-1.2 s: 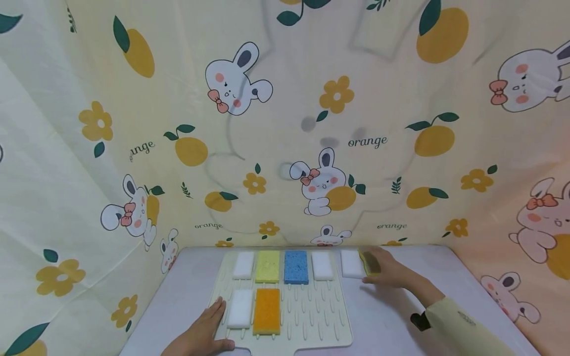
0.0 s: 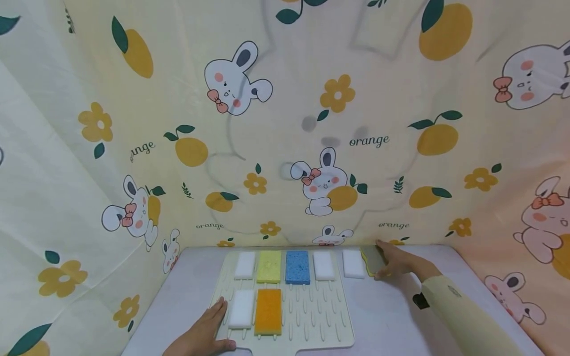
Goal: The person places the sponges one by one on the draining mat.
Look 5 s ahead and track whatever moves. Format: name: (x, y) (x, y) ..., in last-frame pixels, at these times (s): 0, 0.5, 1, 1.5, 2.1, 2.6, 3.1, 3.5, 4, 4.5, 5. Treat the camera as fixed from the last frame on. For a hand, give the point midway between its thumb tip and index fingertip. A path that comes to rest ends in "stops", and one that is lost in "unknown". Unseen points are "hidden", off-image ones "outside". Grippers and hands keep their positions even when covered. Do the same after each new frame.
gray and yellow sponge: (374, 261) (375, 261) (377, 261) (377, 261) (370, 262) (360, 268) (349, 275) (338, 281) (320, 296) (306, 308) (302, 309)
right hand: (381, 258) (381, 259) (383, 260) (384, 260) (376, 263) (365, 269) (354, 274) (343, 280) (323, 294) (310, 306) (305, 308)

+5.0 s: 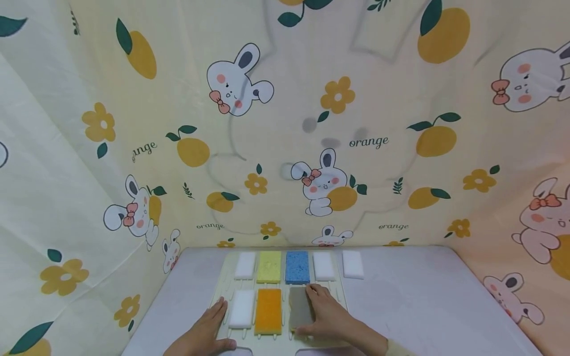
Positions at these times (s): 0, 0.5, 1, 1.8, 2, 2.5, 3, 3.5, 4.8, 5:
right hand: (305, 308) (304, 307) (310, 298) (335, 282) (341, 275) (350, 266) (354, 262) (355, 261) (355, 263) (355, 266)

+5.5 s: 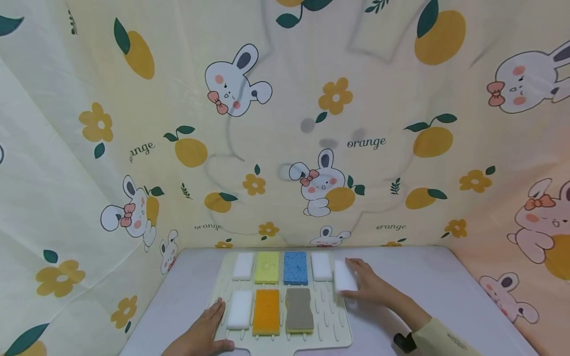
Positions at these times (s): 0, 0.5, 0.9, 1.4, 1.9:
white sponge: (346, 277) (340, 293) (335, 303) (332, 309) hidden
right hand: (348, 276) (343, 290) (338, 299) (333, 305) unknown

